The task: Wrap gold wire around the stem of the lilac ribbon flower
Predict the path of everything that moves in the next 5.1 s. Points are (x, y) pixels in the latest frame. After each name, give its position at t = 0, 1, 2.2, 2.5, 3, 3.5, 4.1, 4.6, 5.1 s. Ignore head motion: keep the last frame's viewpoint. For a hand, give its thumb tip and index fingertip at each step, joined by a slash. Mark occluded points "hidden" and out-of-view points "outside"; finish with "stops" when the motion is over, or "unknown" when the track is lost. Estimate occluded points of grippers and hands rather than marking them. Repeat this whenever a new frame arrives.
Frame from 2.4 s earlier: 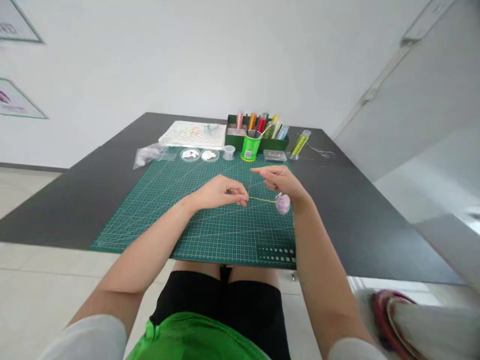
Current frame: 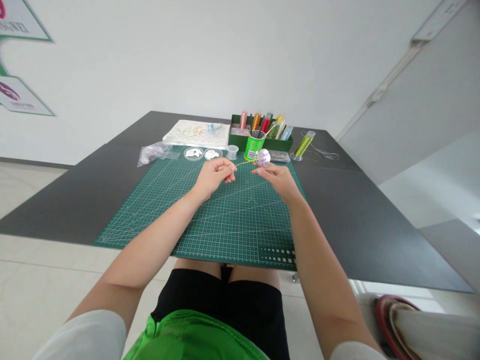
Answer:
lilac ribbon flower with green stem: (263, 158) (263, 170) (254, 169) (265, 183) (256, 146) (263, 153) (269, 157) (270, 155) (266, 153)
thin gold wire: (245, 170) (267, 169) (248, 172) (254, 168) (239, 181) (243, 180) (247, 179) (247, 180) (245, 184)
left hand: (233, 169)/(233, 172) (235, 175)/(234, 177) (231, 175)/(231, 177) (234, 183)/(232, 183) (227, 158)/(222, 162) (235, 166)/(232, 170) (246, 174)/(245, 179) (245, 175)/(244, 179) (243, 171)/(244, 179)
right hand: (255, 171)/(252, 172) (278, 168)/(275, 165) (257, 162)/(257, 178) (272, 155)/(265, 162) (292, 158)/(286, 169) (248, 168)/(241, 172) (252, 166)/(246, 176) (246, 170)/(245, 174) (245, 171)/(244, 175)

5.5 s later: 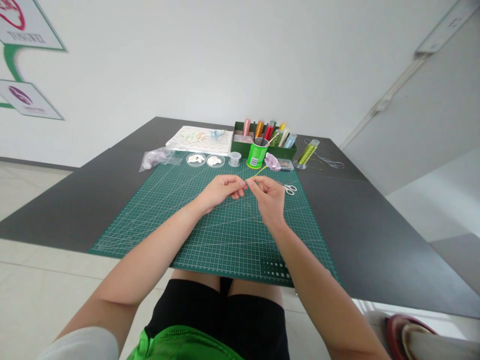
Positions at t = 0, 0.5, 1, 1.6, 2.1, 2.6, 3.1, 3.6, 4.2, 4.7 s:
lilac ribbon flower with green stem: (271, 162) (271, 161) (271, 160) (273, 160) (272, 163) (271, 161) (269, 160) (272, 160) (274, 168) (284, 176)
thin gold wire: (248, 195) (250, 205) (249, 203) (250, 195) (252, 195) (249, 198) (247, 211) (251, 214) (249, 208) (250, 193)
left hand: (248, 185)/(245, 190) (245, 183)/(248, 190) (246, 182)/(246, 189) (251, 187)/(249, 192) (250, 187)/(254, 187) (248, 182)/(247, 189) (247, 184)/(243, 192) (249, 182)/(246, 189) (246, 183)/(244, 187) (251, 191)/(246, 195)

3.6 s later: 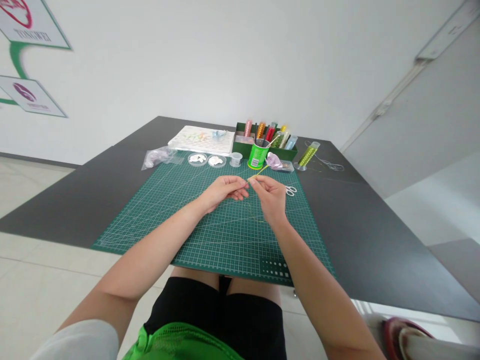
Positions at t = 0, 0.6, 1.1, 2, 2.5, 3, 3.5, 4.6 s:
lilac ribbon flower with green stem: (273, 161) (275, 169) (284, 176) (262, 172) (280, 206) (285, 204) (261, 185) (275, 227)
thin gold wire: (251, 214) (249, 208) (251, 193) (294, 249) (296, 237) (293, 237) (289, 231) (293, 237)
left hand: (250, 183)/(247, 189) (247, 183)/(245, 187) (252, 191)/(247, 194) (236, 181)/(235, 184) (247, 202)/(246, 207) (247, 206)/(246, 212) (233, 188)/(232, 191) (243, 214)/(242, 218)
right hand: (249, 180)/(248, 183) (248, 179)/(248, 181) (249, 181)/(247, 184) (248, 189)/(247, 193) (278, 173)/(269, 173) (257, 188)/(252, 188) (250, 211)/(248, 217) (269, 189)/(262, 193)

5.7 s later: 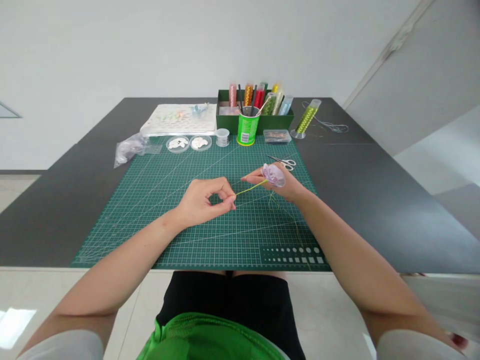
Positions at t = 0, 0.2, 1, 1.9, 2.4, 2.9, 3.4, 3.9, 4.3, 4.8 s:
lilac ribbon flower with green stem: (272, 176) (265, 166) (249, 150) (241, 150) (271, 204) (285, 221) (297, 219) (293, 226) (265, 199) (255, 188)
thin gold wire: (289, 216) (288, 215) (297, 230) (297, 231) (293, 224) (291, 222) (250, 193) (248, 193) (269, 166) (271, 160)
left hand: (235, 198)/(230, 206) (229, 190)/(225, 198) (216, 176)/(216, 182) (215, 173)/(215, 179) (237, 204)/(235, 210) (243, 217)/(242, 221) (247, 221)/(245, 224) (245, 220)/(241, 226) (234, 200)/(233, 207) (228, 191)/(226, 197)
right hand: (243, 182)/(242, 184) (242, 187)/(241, 187) (233, 202)/(233, 204) (238, 216)/(241, 218) (269, 165)/(259, 169) (267, 157)/(258, 157) (247, 171)/(241, 171) (255, 161)/(252, 174) (298, 131)/(284, 131) (317, 125)/(298, 119)

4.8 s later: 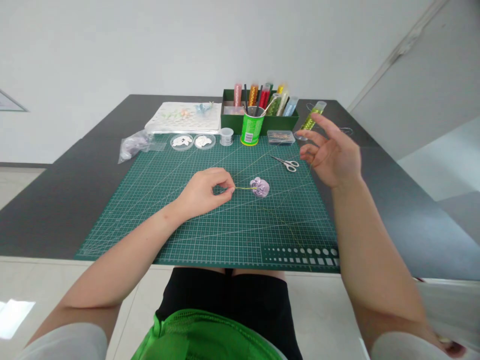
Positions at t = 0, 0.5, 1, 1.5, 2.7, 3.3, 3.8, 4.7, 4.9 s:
lilac ribbon flower with green stem: (259, 187) (277, 173) (273, 165) (269, 158) (271, 151) (270, 151) (273, 157) (257, 149) (259, 159)
thin gold wire: (276, 160) (262, 192) (280, 196) (242, 186) (241, 192) (242, 192) (241, 193) (234, 187) (235, 190)
left hand: (232, 190)/(229, 195) (237, 181)/(230, 185) (241, 180)/(233, 188) (241, 180)/(235, 188) (240, 189)/(245, 187) (244, 187)/(245, 188) (243, 186)/(238, 192) (233, 178)/(230, 184) (233, 182)/(232, 187)
right hand: (323, 127)/(304, 120) (258, 169)/(249, 163) (238, 172)/(229, 173) (239, 173)/(241, 177) (243, 177)/(245, 183) (243, 178)/(245, 183) (239, 181)/(239, 184) (236, 191)/(235, 197) (238, 198)/(234, 205)

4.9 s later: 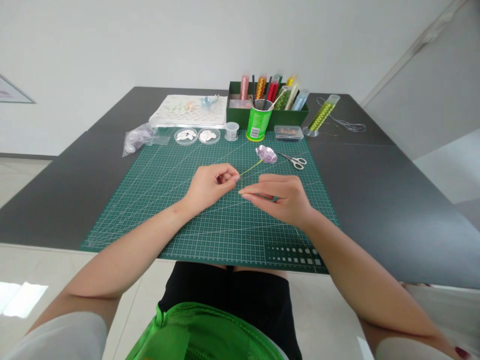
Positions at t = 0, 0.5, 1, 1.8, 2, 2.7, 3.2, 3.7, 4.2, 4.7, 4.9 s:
lilac ribbon flower with green stem: (265, 155) (283, 204) (298, 210) (276, 202) (272, 191) (279, 187) (246, 117) (262, 133) (284, 159) (274, 140) (270, 138)
thin gold wire: (239, 187) (294, 228) (268, 223) (261, 172) (271, 166) (310, 165) (312, 158) (322, 186) (335, 183) stops
left hand: (238, 178)/(237, 183) (247, 199)/(248, 203) (252, 202)/(251, 206) (246, 196)/(245, 200) (239, 188)/(240, 192) (239, 182)/(234, 186) (203, 141)/(194, 150) (218, 153)/(212, 159) (242, 173)/(239, 179) (238, 166)/(238, 171) (236, 164)/(237, 169)
right hand: (243, 196)/(239, 202) (260, 172)/(253, 171) (252, 177)/(245, 175) (273, 156)/(276, 163) (301, 136)/(298, 144) (348, 127)/(335, 140) (378, 144)/(368, 149) (310, 139)/(303, 144) (235, 176)/(235, 167) (242, 174)/(244, 173) (242, 175)/(244, 180)

